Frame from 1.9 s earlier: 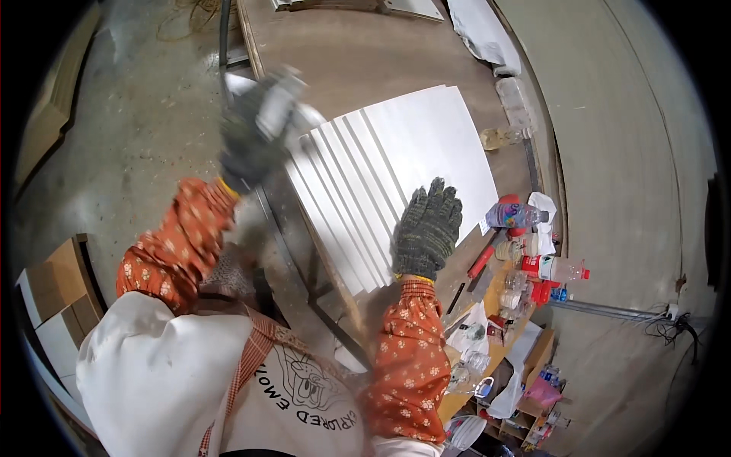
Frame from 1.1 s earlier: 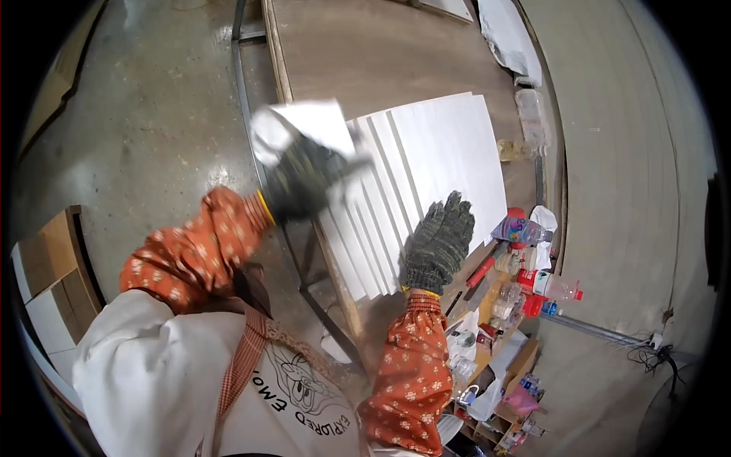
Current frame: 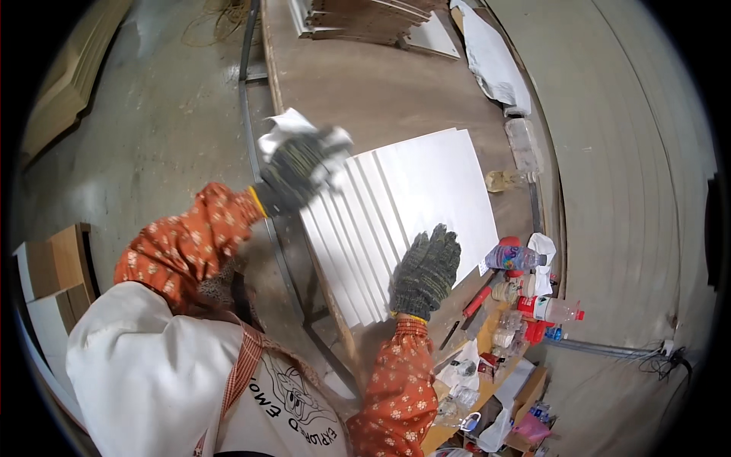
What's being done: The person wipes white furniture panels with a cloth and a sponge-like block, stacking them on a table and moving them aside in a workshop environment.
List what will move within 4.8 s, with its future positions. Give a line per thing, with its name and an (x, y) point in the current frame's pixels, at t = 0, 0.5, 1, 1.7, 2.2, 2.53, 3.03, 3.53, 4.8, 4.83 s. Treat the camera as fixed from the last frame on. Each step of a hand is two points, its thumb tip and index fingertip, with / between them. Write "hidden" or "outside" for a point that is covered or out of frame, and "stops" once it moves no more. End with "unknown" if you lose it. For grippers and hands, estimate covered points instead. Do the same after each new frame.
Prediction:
white wiping cloth: (297, 139) (313, 36) (404, 52) (319, 110) (172, 78) (311, 196) (355, 265) hidden (389, 322) (388, 325)
left hand: (330, 169)/(341, 152) (350, 73)/(349, 75) (421, 88)/(434, 83) (301, 160)/(324, 174) (189, 117)/(207, 115) (302, 207)/(330, 203) (359, 245)/(406, 234) (357, 247)/(395, 241) (414, 261)/(433, 287) (413, 263)/(432, 289)
right hand: (421, 241)/(439, 231) (417, 254)/(438, 241) (412, 256)/(435, 243) (419, 262)/(443, 250) (420, 265)/(436, 264) (310, 217)/(359, 217) (353, 259)/(382, 273) (363, 315)/(380, 320) (393, 307)/(406, 317) (390, 309)/(404, 319)

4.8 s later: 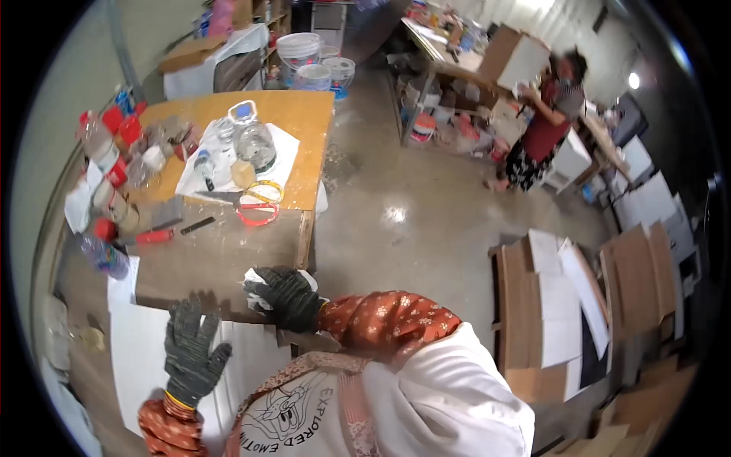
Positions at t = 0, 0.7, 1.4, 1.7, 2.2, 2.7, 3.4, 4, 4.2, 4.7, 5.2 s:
white wiping cloth: (265, 286) (266, 291) (274, 290) (276, 287) (222, 314) (241, 250) (259, 240) stops
stack of white furniture panels: (200, 368) (200, 368) (200, 368) (200, 368) (200, 368) (200, 368) (194, 357) (225, 383) stops
left hand: (221, 350)/(213, 318) (225, 359)/(213, 323) (217, 340)/(212, 312) (220, 326)/(211, 298) (204, 319)/(193, 287) (201, 312)/(187, 287) (119, 325)/(121, 339) (154, 342)/(156, 353) (157, 341)/(158, 352) (160, 339)/(158, 344) (158, 333)/(157, 343)
right hand: (257, 305)/(249, 287) (261, 308)/(250, 288) (272, 314)/(251, 287) (273, 294)/(255, 273) (222, 320)/(207, 291) (216, 247)/(210, 209) (276, 350)/(251, 304) (292, 377)/(269, 342) (300, 379)/(282, 345) (298, 372)/(291, 360) (290, 397)/(286, 393)

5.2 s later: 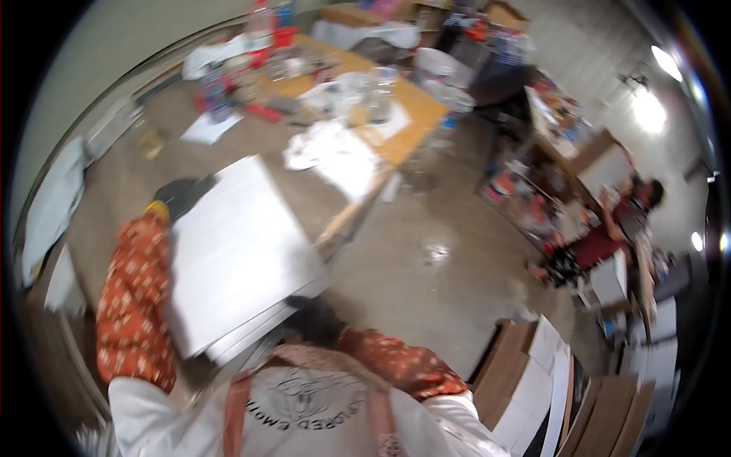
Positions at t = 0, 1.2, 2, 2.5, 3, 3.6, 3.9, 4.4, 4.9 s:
stack of white furniture panels: (240, 263) (230, 230) (205, 195) (202, 228) (212, 253) (216, 249) (215, 240) (218, 233) (205, 230)
left hand: (212, 180)/(198, 194) (188, 211)/(195, 192) (122, 387)/(105, 347) (138, 382)/(122, 345) (180, 377)/(162, 349) (170, 343)/(154, 324) (163, 344)/(158, 320) (166, 379)/(164, 361) (167, 379)/(167, 362)
right hand: (285, 309)/(282, 306) (262, 270)/(263, 243) (261, 306)/(241, 293) (310, 126)/(274, 128) (325, 143)/(278, 158) (319, 145)/(296, 145) (305, 159)/(281, 156) (329, 163)/(339, 136) (338, 170)/(330, 154)

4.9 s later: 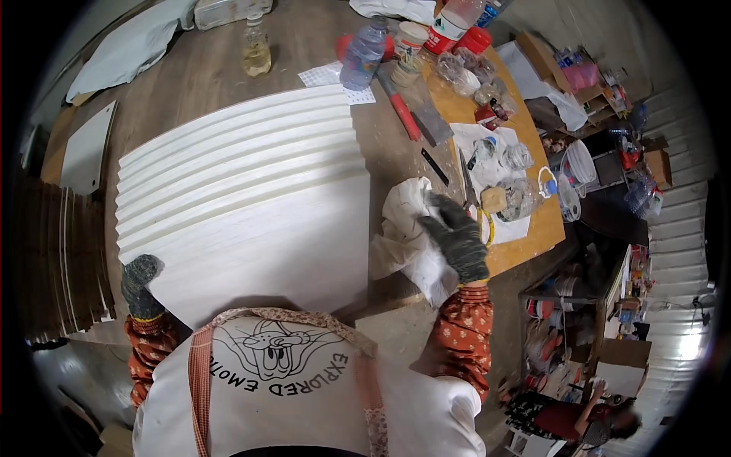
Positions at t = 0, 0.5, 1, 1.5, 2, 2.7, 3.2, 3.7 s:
white wiping cloth: (413, 238) (402, 256) stops
tan sponge block: (492, 200) (475, 167) (438, 111) (354, 71) (368, 85) (359, 85) (338, 79) (360, 90)
left hand: (139, 264)/(149, 250) (147, 266)/(159, 251) (131, 250)/(149, 228) (126, 248)/(140, 255) (125, 253)/(141, 236) (140, 239)/(158, 224) stops
right hand: (424, 222)/(431, 199) (480, 202)/(479, 189) (434, 127)/(447, 93) (345, 89)/(349, 50) (361, 99)/(367, 69) (368, 99)/(368, 74) (341, 85)/(351, 56) (360, 111)/(367, 81)

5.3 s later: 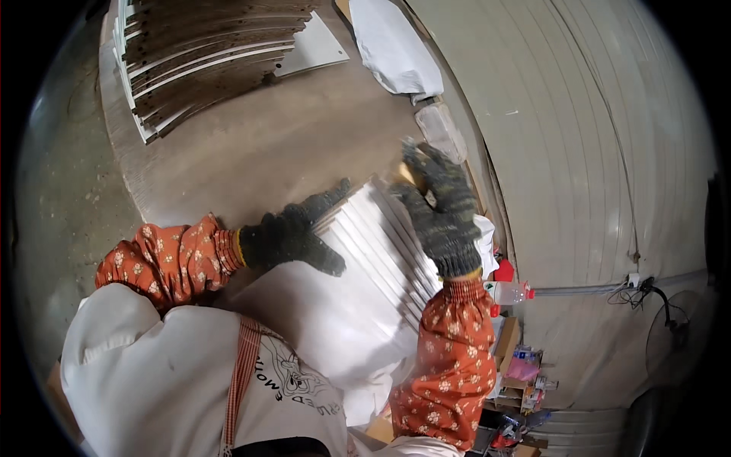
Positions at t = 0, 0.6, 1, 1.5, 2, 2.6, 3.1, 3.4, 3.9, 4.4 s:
tan sponge block: (408, 175) (380, 151) (338, 173) (371, 169) (322, 189) (338, 185) (379, 254) (445, 314) (437, 330) (429, 252)
left hand: (336, 270)/(351, 185) (330, 265)/(351, 187) (320, 261)/(340, 196) (334, 255)/(350, 206) (330, 253)/(347, 223) (304, 230)/(319, 195) (308, 239)/(327, 192) (308, 225)/(320, 188) (295, 211)/(313, 185) (300, 225)/(323, 183)
right hand: (399, 192)/(406, 151) (375, 157)/(370, 142) (341, 176)/(331, 152) (357, 194)/(342, 163) (333, 209)/(313, 177) (346, 199)/(332, 174) (373, 269)/(384, 246) (437, 325)/(452, 303) (425, 338)/(440, 318) (406, 262)/(429, 240)

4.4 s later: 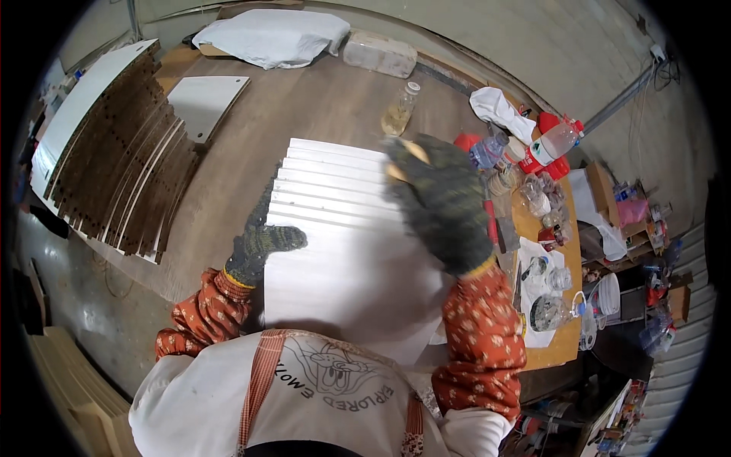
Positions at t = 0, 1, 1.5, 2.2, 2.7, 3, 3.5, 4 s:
tan sponge block: (405, 160) (360, 150) (402, 140) (467, 153) (321, 121) (392, 143) (485, 182) hidden
left hand: (284, 226)/(283, 180) (262, 218)/(275, 196) (281, 232)/(278, 189) (307, 239)/(289, 177) (274, 235)/(279, 218) (249, 221)/(255, 209) (252, 210)/(264, 204) (253, 221)/(266, 215)
right hand: (391, 186)/(394, 149) (360, 166)/(352, 144) (401, 162)/(399, 142) (470, 173)/(469, 142) (320, 139)/(314, 119) (377, 142)/(375, 134) (474, 186)/(495, 167) (482, 217)/(490, 198)

